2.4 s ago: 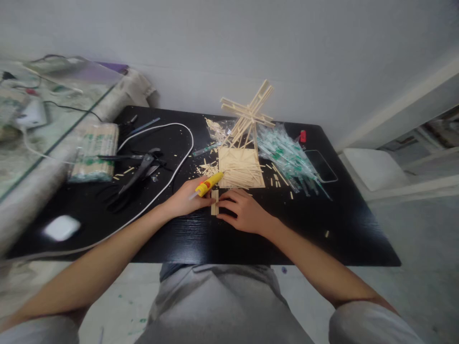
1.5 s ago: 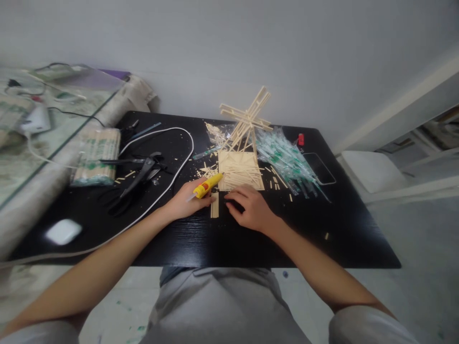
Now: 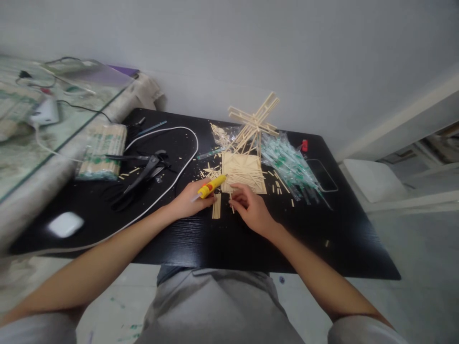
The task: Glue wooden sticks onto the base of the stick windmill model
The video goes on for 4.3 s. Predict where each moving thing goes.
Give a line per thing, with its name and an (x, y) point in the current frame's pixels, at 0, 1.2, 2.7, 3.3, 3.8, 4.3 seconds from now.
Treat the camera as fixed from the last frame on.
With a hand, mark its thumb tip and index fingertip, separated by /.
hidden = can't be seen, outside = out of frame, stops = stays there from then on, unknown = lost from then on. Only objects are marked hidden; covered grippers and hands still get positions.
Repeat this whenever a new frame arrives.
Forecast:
short wooden stick: (232, 203) (222, 206) hidden hidden hidden hidden
right hand: (231, 200)/(229, 188) (225, 209)/(219, 207) (238, 196)/(231, 195) (238, 195)/(236, 198) stops

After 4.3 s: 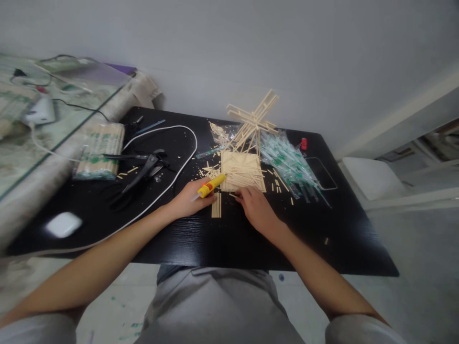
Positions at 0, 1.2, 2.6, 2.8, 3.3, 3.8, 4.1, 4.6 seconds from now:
short wooden stick: (234, 196) (226, 206) (223, 205) (223, 205) hidden hidden hidden hidden
right hand: (238, 196)/(235, 197) (226, 200)/(225, 193) (230, 203)/(220, 204) (227, 205)/(219, 204) (225, 210)/(220, 208) (220, 221)/(219, 208) stops

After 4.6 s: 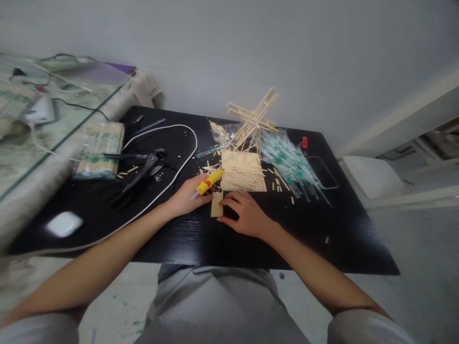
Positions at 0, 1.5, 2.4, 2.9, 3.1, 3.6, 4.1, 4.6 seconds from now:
few short wooden sticks: hidden hidden hidden hidden hidden (240, 189) (225, 202) (227, 206)
left hand: (214, 196)/(213, 189) (211, 181)/(203, 183) (212, 182)/(202, 187) stops
right hand: (217, 219)/(218, 206) (247, 186)/(245, 185) (245, 186)/(241, 185) (245, 185)/(242, 187) (244, 185)/(240, 185) (244, 186)/(238, 182) (231, 208)/(225, 210) (232, 205)/(226, 204)

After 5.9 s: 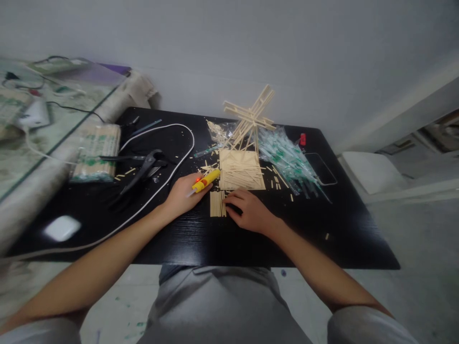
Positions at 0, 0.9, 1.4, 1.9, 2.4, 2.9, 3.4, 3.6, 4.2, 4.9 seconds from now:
longer wooden stick: hidden hidden (225, 208) (222, 206) (220, 205) (234, 198) (235, 198) (248, 200) (262, 192) (267, 194)
right hand: (227, 206)/(222, 204) (227, 206)/(221, 205) (222, 223)/(221, 207) (223, 218)/(221, 209) (219, 218)/(220, 207) (229, 201)/(232, 197) (241, 200)/(239, 200) (254, 201)/(254, 203) (256, 192)/(256, 180) (253, 191)/(252, 182)

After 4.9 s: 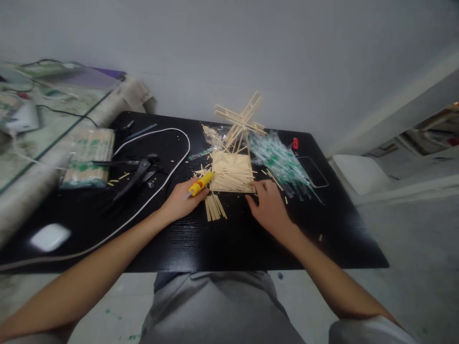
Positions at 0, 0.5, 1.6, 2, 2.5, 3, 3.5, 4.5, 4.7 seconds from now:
yellow hot glue gun: (201, 183) (201, 185) (202, 185) (202, 186) (202, 185) (205, 189) (207, 191) (209, 195) (211, 197)
left hand: (209, 190)/(205, 191) (209, 192)/(204, 194) (209, 192)/(204, 194) (208, 192)/(203, 195) (209, 192)/(204, 193) (213, 197)/(213, 195) (214, 199)/(218, 195) (215, 208)/(208, 200) (217, 212)/(208, 203)
right hand: (249, 195)/(248, 185) (218, 204)/(217, 193) (251, 205)/(242, 200) (261, 196)/(258, 199) (222, 222)/(214, 208) (211, 237)/(210, 209) (217, 222)/(217, 200) (224, 225)/(220, 207) (230, 223)/(222, 209)

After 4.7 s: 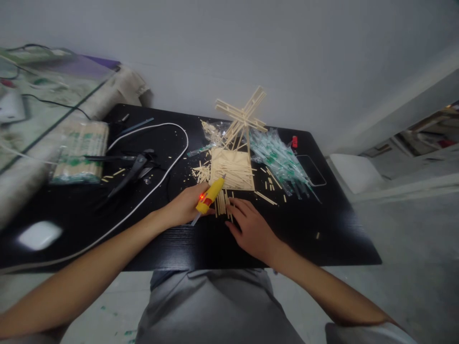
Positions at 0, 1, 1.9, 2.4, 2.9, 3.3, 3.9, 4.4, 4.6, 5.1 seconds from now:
yellow hot glue gun: (209, 195) (213, 200) (217, 201) (216, 202) (216, 200) (216, 202) (179, 162) (173, 166) (179, 171) (172, 172)
left hand: (216, 210)/(207, 201) (218, 215)/(214, 203) (221, 211)/(217, 203) (219, 213)/(217, 203) (220, 212)/(215, 203) (220, 212)/(218, 203) (183, 174)/(175, 168) (170, 176)/(165, 163) (181, 179)/(186, 166) (217, 214)/(226, 203)
right hand: (229, 221)/(221, 207) (225, 218)/(221, 205) (224, 216)/(220, 209) (223, 216)/(219, 206) (224, 213)/(218, 202) (225, 213)/(222, 200) (225, 215)/(221, 197) (226, 214)/(221, 197) (226, 215)/(223, 200) (227, 215)/(223, 203)

